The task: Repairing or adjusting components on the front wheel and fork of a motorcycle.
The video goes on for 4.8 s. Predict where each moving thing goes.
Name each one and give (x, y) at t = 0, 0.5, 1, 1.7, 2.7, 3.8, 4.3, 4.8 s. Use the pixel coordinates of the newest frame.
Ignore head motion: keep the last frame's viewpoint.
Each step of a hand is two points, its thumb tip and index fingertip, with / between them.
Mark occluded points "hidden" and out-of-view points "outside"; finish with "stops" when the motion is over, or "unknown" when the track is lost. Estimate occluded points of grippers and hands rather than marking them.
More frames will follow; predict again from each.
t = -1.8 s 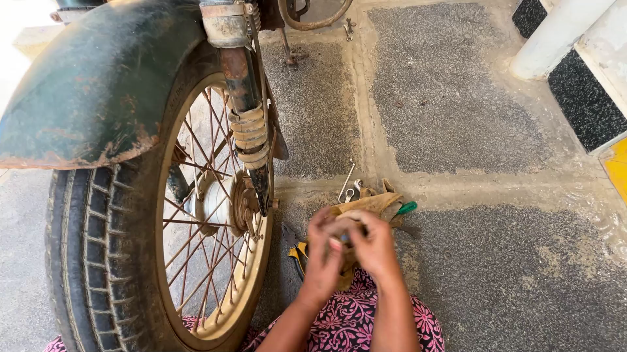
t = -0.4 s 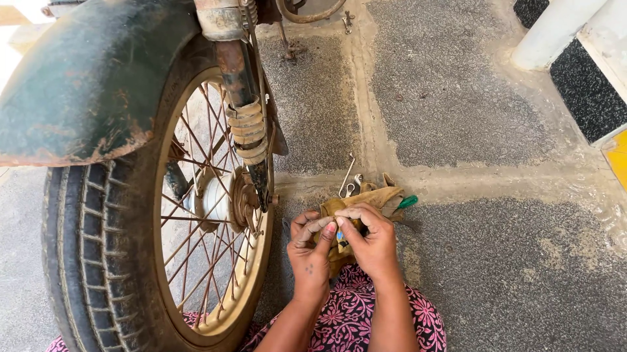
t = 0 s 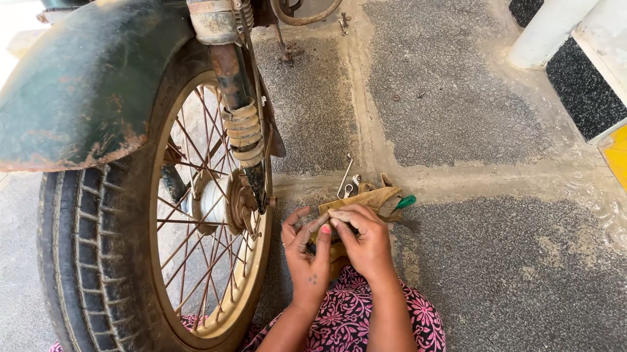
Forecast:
left hand: (328, 229)/(327, 215) (330, 230)/(328, 220) (336, 237)/(341, 221) (286, 211)/(318, 201) (328, 230)/(338, 225) (320, 225)/(333, 224) (335, 234)/(335, 224) (343, 239)/(329, 220)
right hand: (335, 222)/(332, 212) (338, 220)/(334, 214) (346, 220)/(341, 218) (374, 205)/(372, 201) (386, 205)/(385, 199) (344, 230)/(347, 224) (346, 227)/(351, 219) (346, 226)/(353, 216)

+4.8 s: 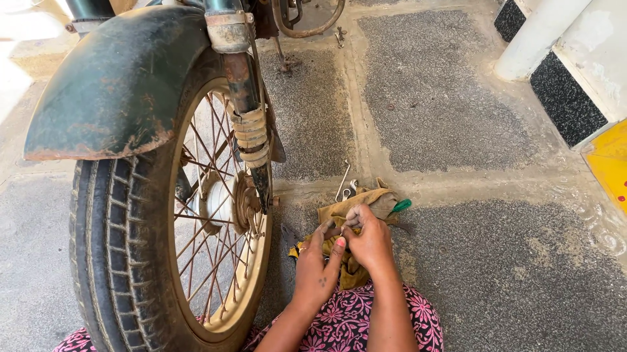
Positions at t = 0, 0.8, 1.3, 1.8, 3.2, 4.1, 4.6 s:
left hand: (342, 241)/(328, 222) (331, 234)/(312, 214) (323, 232)/(309, 213) (326, 234)/(311, 216) (323, 235)/(316, 218) stops

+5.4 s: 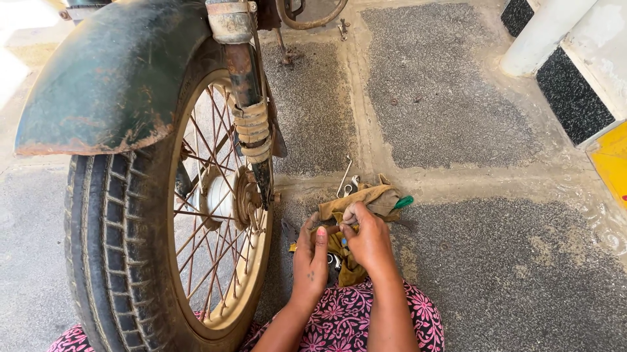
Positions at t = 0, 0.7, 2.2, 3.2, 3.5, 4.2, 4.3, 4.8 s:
dirty yellow cloth rag: (351, 233) (351, 233) (371, 227) (354, 219) stops
yellow and black pliers: (293, 246) (293, 246) (293, 246) (293, 246) (291, 247) (291, 244) (293, 243) (305, 216)
right hand: (342, 226)/(349, 218) (341, 225)/(348, 218) (459, 214)/(465, 222) (306, 256)/(315, 244) (302, 275)/(314, 240) (303, 268)/(320, 245) (303, 259)/(320, 244) (317, 228)/(318, 233)

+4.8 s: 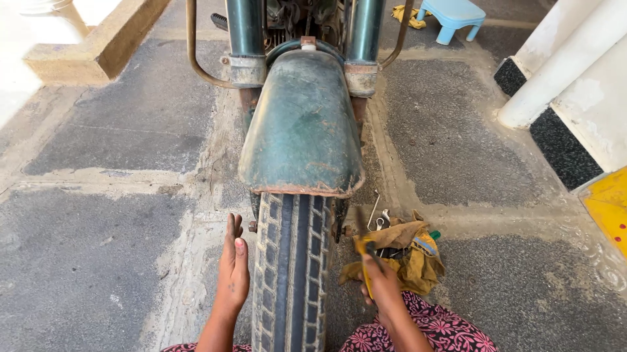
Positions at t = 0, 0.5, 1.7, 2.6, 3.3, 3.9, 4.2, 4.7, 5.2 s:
yellow and black pliers: (366, 252) (387, 255) (370, 262) (376, 265) (354, 268) (371, 264) (387, 259) (395, 255) (321, 242)
left hand: (239, 238)/(229, 215) (241, 238)/(232, 210) (244, 245)/(255, 238) (246, 253)/(248, 239) (259, 253)/(247, 228) (246, 240)/(252, 228) (245, 222)/(250, 231) (239, 228)/(250, 236) (244, 245)/(240, 224)
right hand: (364, 262)/(360, 267) (375, 275)/(379, 266) (357, 281)/(364, 266) (363, 283)/(369, 272) (345, 290)/(354, 273) (358, 286)/(362, 273) (372, 278)/(375, 271) (382, 279)/(388, 271) unknown

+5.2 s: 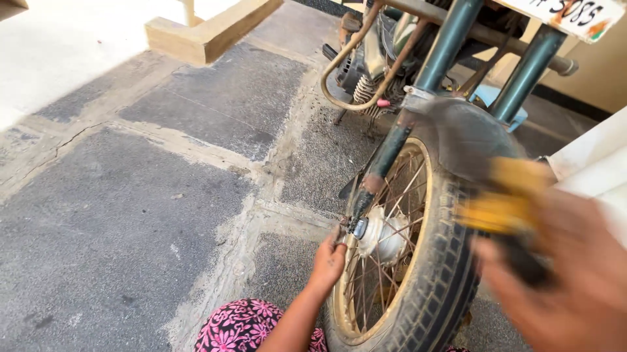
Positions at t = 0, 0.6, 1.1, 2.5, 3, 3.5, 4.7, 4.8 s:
yellow and black pliers: (421, 263) (344, 207) (332, 185) (361, 211) (325, 183) hidden (432, 292) (427, 295)
left hand: (343, 243)/(340, 225) (356, 251)/(349, 251) (355, 249)/(350, 243) (333, 241)/(312, 231) (326, 236)/(303, 230) (319, 236)/(296, 231) (363, 246)/(352, 217) (364, 253)/(353, 220)

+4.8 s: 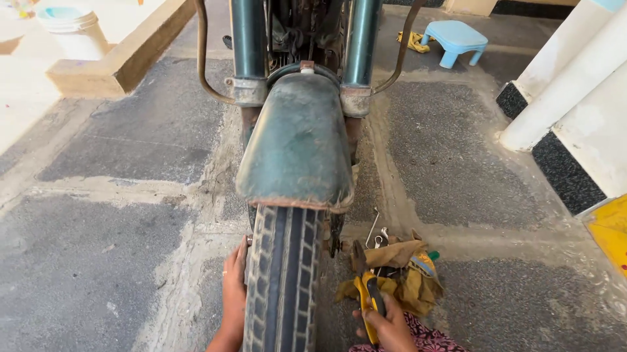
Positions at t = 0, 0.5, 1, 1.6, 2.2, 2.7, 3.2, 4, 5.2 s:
dirty yellow cloth rag: (406, 276) (406, 276) (406, 276) (406, 276) (405, 267) (461, 252) stops
yellow and black pliers: (367, 285) (360, 292) (363, 293) (342, 295) (326, 297) (326, 297) (326, 297) (326, 297) hidden
offset ring spanner: (385, 234) (385, 234) (385, 234) (385, 234) (385, 234) (385, 234) (413, 252) (406, 252) (365, 290)
left hand: (266, 271)/(244, 238) (259, 267)/(247, 239) (268, 273)/(249, 241) (236, 262)/(240, 253) (221, 317)/(228, 305) unknown
right hand: (369, 308)/(368, 294) (384, 330)/(369, 300) (385, 331)/(370, 300) (343, 285)/(350, 280) (440, 262)/(445, 253) (425, 256)/(437, 251) (383, 264)/(386, 257) (392, 256)/(391, 262) (385, 292)/(376, 281)

